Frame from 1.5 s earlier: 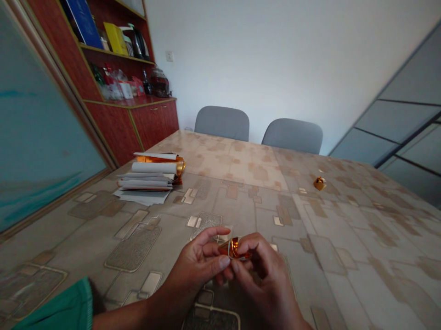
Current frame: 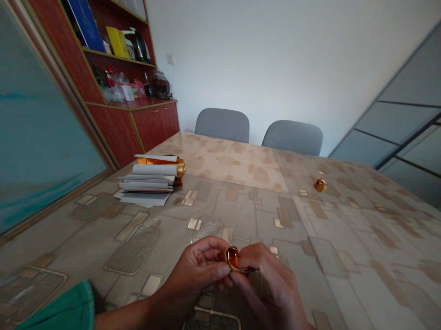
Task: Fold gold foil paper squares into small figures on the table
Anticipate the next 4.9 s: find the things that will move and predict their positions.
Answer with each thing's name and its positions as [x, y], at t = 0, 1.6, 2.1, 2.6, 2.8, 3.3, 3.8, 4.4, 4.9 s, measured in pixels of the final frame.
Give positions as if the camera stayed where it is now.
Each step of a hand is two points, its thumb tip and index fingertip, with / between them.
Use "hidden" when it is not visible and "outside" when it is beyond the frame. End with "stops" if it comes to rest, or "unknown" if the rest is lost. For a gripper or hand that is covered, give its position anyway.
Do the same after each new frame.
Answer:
small folded gold foil figure: [236, 259] [336, 192] [330, 185] stops
gold foil paper square with white back: [158, 164] [158, 164] [158, 164] [158, 164] [158, 164] [158, 164] [159, 167] [159, 161] [207, 197]
left hand: [230, 268]/[230, 256] [233, 256]/[234, 262] unknown
right hand: [237, 273]/[233, 277] [331, 193]/[336, 190] [324, 182]/[328, 178] [336, 176]/[332, 175] [313, 178]/[308, 182] [234, 226]/[233, 236] [234, 227]/[233, 235] [234, 227]/[232, 234] [249, 213]/[238, 206]

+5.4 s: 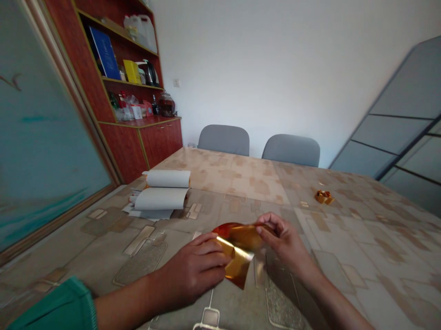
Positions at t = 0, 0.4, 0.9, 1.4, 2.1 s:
gold foil paper square with white back: [236, 247] [244, 271] [240, 288] [242, 285] [243, 284]
left hand: [225, 273]/[234, 278] [218, 245]/[215, 214] [221, 301]/[232, 292] [221, 303]/[229, 308] [226, 303]/[241, 300]
right hand: [254, 227]/[259, 228] [266, 252]/[268, 260] [272, 309]/[242, 292] [271, 312]/[269, 318] [263, 284]/[267, 295]

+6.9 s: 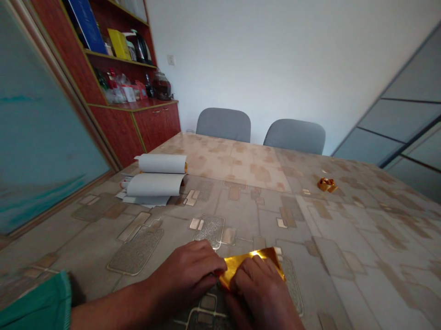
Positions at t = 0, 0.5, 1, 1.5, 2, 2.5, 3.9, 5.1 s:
gold foil paper square with white back: [245, 266] [241, 264] [240, 263] [239, 261] [239, 262] [239, 263] [240, 266] [242, 287]
left hand: [221, 273]/[223, 276] [220, 260]/[222, 259] [223, 259]/[218, 268] [222, 292]/[237, 278] [213, 306]/[233, 286] [209, 305]/[231, 284] [207, 276]/[221, 271] [229, 279]/[235, 295]
right hand: [234, 289]/[230, 291] [244, 274]/[241, 285] [244, 272]/[241, 284] [241, 269]/[239, 278] [243, 270]/[240, 278] [243, 271]/[240, 279] [241, 281]/[233, 269] [242, 283]/[245, 300]

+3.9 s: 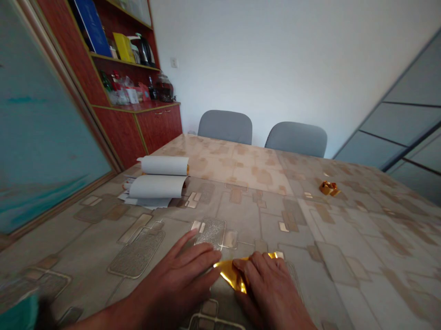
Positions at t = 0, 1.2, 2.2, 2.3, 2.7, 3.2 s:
gold foil paper square with white back: [241, 270] [244, 292] [255, 262] [253, 253] [247, 295] [232, 286]
left hand: [208, 281]/[223, 275] [231, 284]/[237, 301] [219, 237]/[223, 243] [214, 230]/[216, 233] [225, 248]/[225, 255] [232, 244]/[240, 255]
right hand: [242, 286]/[235, 273] [244, 289]/[247, 306] [262, 284]/[257, 255] [262, 282]/[257, 260] [253, 295]/[256, 255] [237, 288]/[239, 296]

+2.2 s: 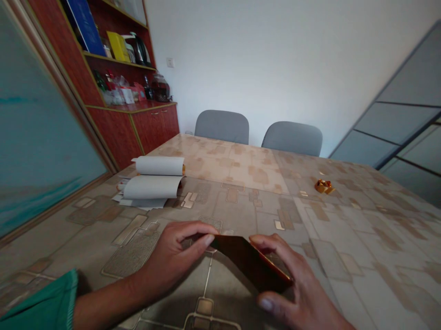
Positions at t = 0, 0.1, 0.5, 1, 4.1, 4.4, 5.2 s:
gold foil paper square with white back: [249, 260] [248, 251] [241, 292] [227, 285] [233, 262] [233, 262] [237, 263]
left hand: [214, 236]/[218, 242] [209, 230]/[211, 232] [220, 247]/[220, 254] [227, 243]/[235, 254] unknown
right hand: [255, 281]/[251, 253] [256, 279]/[251, 258] [248, 293]/[250, 253] [233, 286]/[234, 295] [238, 270]/[239, 281] [238, 270]/[238, 278] [239, 277]/[237, 282]

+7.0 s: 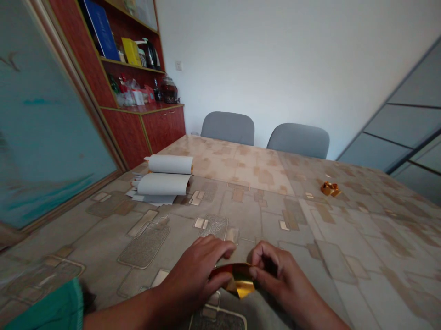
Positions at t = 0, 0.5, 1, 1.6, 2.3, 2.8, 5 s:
left hand: [227, 268]/[232, 265] [231, 276]/[230, 286] [228, 271]/[228, 261] [226, 269]/[226, 266] [233, 284]/[223, 302] [240, 291]/[228, 302] unknown
right hand: [251, 268]/[256, 276] [247, 269]/[249, 287] [246, 270]/[246, 262] [254, 273]/[253, 279] [245, 292]/[252, 307] [250, 297]/[247, 302] [247, 272]/[251, 275]

